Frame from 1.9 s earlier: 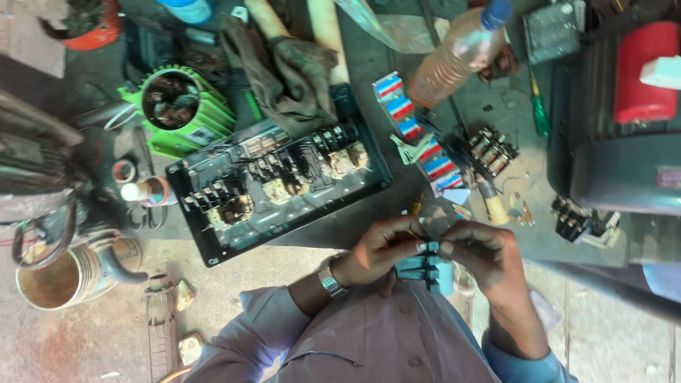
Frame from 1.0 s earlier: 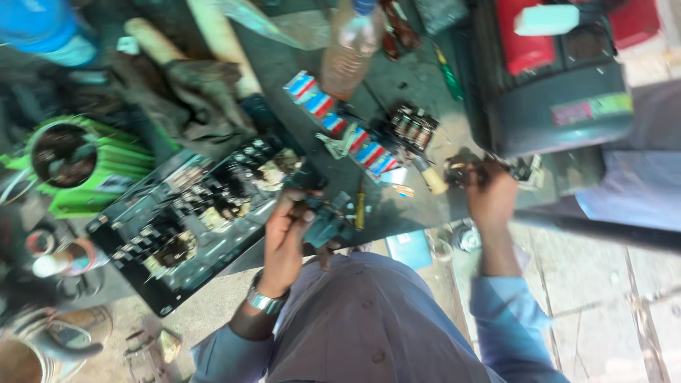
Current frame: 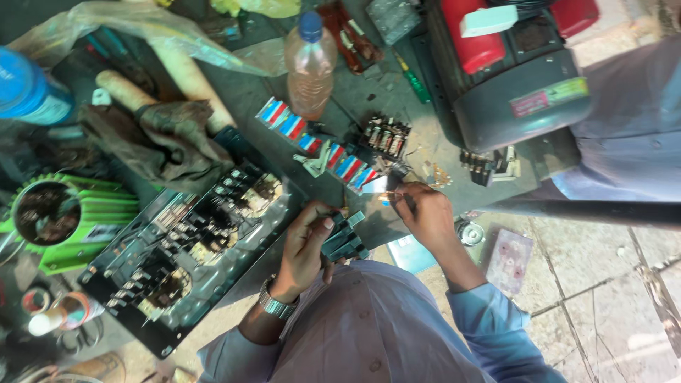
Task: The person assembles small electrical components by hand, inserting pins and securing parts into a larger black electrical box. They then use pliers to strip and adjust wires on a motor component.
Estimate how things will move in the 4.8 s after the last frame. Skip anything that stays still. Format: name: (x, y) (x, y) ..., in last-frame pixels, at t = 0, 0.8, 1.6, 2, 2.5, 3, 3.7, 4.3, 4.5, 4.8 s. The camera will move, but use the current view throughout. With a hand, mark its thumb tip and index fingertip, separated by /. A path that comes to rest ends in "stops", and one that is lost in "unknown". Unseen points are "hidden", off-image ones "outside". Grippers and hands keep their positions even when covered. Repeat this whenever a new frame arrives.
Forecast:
dark plastic contact carrier: (343, 238) (383, 241) (406, 258) (400, 262) (398, 256) (380, 238) (374, 245) (380, 254) (383, 256) (390, 262)
small copper contact strip: (392, 194) (396, 217) (414, 236) hidden hidden hidden hidden hidden hidden hidden
small copper contact strip: hidden hidden (402, 195) (402, 195) (402, 195) (402, 195) (400, 217) (407, 241) (416, 240) hidden
left hand: (329, 218)/(341, 215) (377, 221)/(384, 220) (404, 256)/(407, 235) (398, 266)/(400, 239) (396, 260)/(392, 227) (384, 251)/(369, 220) (385, 255)/(370, 224) (375, 254)/(369, 219) (380, 256)/(380, 232) (388, 260)/(382, 225)
right hand: (397, 201)/(397, 195) (411, 220)/(403, 214) (420, 238)/(418, 231) (418, 242)/(416, 238) (404, 231)/(414, 238) (416, 194)/(413, 202) (409, 221)/(402, 216) (412, 242)/(404, 238) (421, 246)/(413, 240) (418, 253)/(412, 247)

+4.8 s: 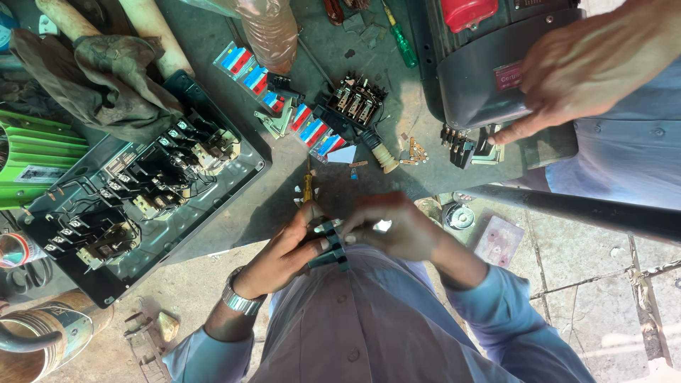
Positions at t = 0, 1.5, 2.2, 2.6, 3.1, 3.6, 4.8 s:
dark plastic contact carrier: (327, 245) (330, 231) (316, 214) (317, 217) (326, 222) (326, 228) (337, 246)
small copper contact strip: (360, 164) (360, 164) (360, 164) (356, 184) (349, 218) (340, 235) hidden
left hand: (324, 243)/(326, 204) (322, 234)/(320, 191) (325, 230)/(312, 193) (322, 231)/(307, 193) (327, 237)/(327, 196) (328, 245)/(330, 198) (323, 252)/(320, 200)
right hand: (350, 240)/(343, 233) (350, 218)/(352, 225) (363, 174)/(362, 161) (360, 173)/(366, 166) (366, 226)/(358, 218) (362, 232)/(349, 226) (361, 252)/(357, 246)

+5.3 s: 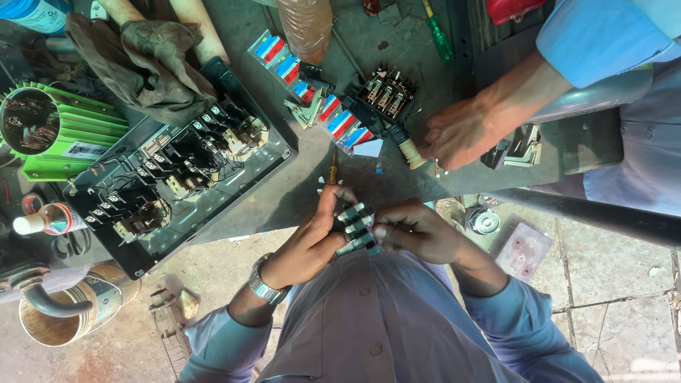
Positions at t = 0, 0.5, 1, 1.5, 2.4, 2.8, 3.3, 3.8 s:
dark plastic contact carrier: (356, 230) (354, 176) (374, 148) (376, 149) (374, 202) (374, 198) (348, 194) (348, 217)
pale metal bracket frame: (304, 110) (304, 110) (304, 110) (311, 111) (355, 149) stops
left hand: (341, 232)/(349, 187) (354, 200)/(339, 147) (362, 165)/(348, 138) (317, 103)/(278, 49) (351, 215)/(353, 167) (354, 220)/(352, 156) (342, 218)/(340, 158) (351, 231)/(355, 190)
right hand: (379, 227)/(385, 242) (402, 193)/(404, 210) (385, 187)/(393, 160) (363, 171)/(386, 171) (388, 203)/(387, 149) (385, 205)/(393, 155) (390, 207)/(385, 177) (373, 221)/(372, 224)

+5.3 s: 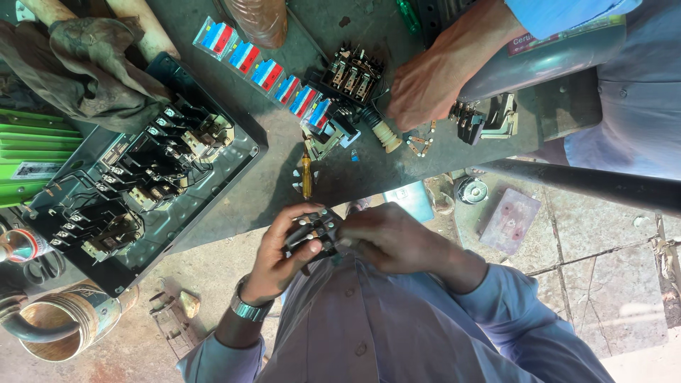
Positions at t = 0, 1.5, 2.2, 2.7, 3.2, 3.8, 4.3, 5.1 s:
dark plastic contact carrier: (315, 234) (324, 222) (334, 221) (336, 225) (335, 237) (302, 235) (288, 240) (270, 262)
left hand: (317, 243)/(313, 209) (316, 217)/(316, 188) (328, 216)/(329, 190) (332, 223)/(337, 197) (327, 229)/(336, 204) (287, 216)/(291, 205) (277, 220)/(284, 212) (273, 239)/(283, 240)
right hand: (355, 243)/(350, 238) (417, 161)/(419, 147) (352, 209)/(352, 211) (353, 220)/(356, 221) (368, 243)/(377, 230) (372, 169)/(371, 165) (308, 221)/(308, 226) (292, 245)/(298, 255)

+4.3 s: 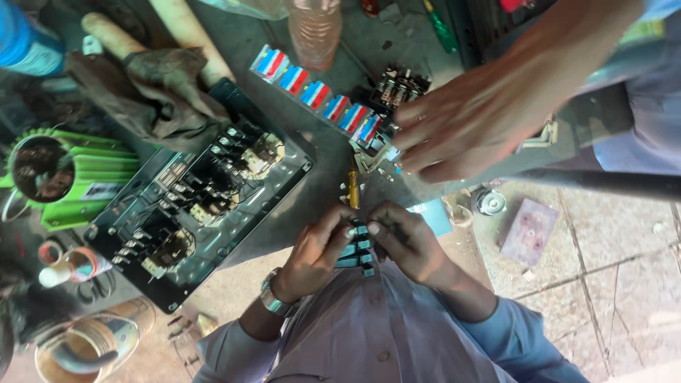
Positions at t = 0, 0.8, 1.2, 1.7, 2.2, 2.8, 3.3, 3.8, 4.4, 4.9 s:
dark plastic contact carrier: (358, 248) (338, 270) (346, 270) (323, 248) (340, 246) (351, 243) (354, 243) (357, 244) (354, 247) (351, 246)
small silver-tipped contact strip: hidden (454, 167) (454, 167) (454, 167) (454, 167) (454, 167) (422, 207) (390, 247) (376, 253) (366, 262)
left hand: (349, 227)/(353, 220) (341, 247)/(349, 248) (348, 245)/(357, 247) (324, 223)/(335, 223) (331, 222)/(346, 218) (349, 234)/(353, 215) (357, 245)/(357, 217) (360, 257)/(359, 218) (360, 258)/(355, 216) (346, 232)/(353, 215)
right hand: (374, 228)/(372, 234) (358, 253)/(364, 262) (368, 250)/(371, 263) (410, 251)/(413, 241) (401, 178)/(405, 192) (468, 178)/(472, 166) (463, 186)/(473, 173) (412, 243)/(410, 234) (388, 250)/(390, 241) (385, 257)/(385, 253)

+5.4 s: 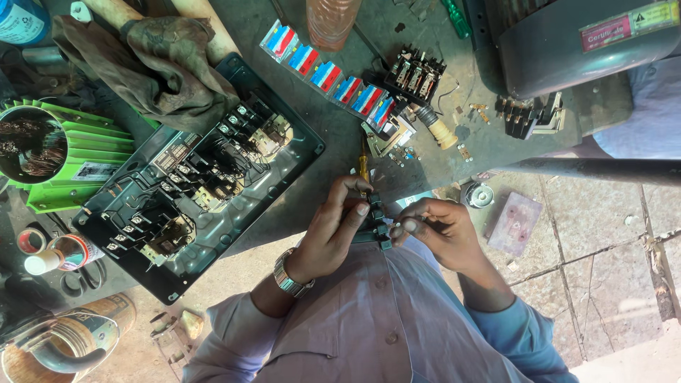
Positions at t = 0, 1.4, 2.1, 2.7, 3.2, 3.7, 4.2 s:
dark plastic contact carrier: (372, 222) (369, 229) (368, 238) (374, 243) (379, 240) (385, 240) (374, 236)
small silver-tipped contact strip: (465, 152) (461, 153) (388, 228) (391, 234) (394, 233) hidden hidden
left hand: (364, 204)/(369, 190) (362, 213)/(363, 196) (364, 230)/(361, 204) (363, 221)/(372, 208) (372, 216)/(384, 211) (377, 216)/(384, 207) (368, 217)/(373, 206)
right hand: (406, 223)/(400, 222) (469, 162)/(473, 159) (399, 233)/(393, 225) (399, 238)/(401, 233) (402, 236)/(399, 224) (424, 210)/(423, 212) (463, 161)/(466, 156)

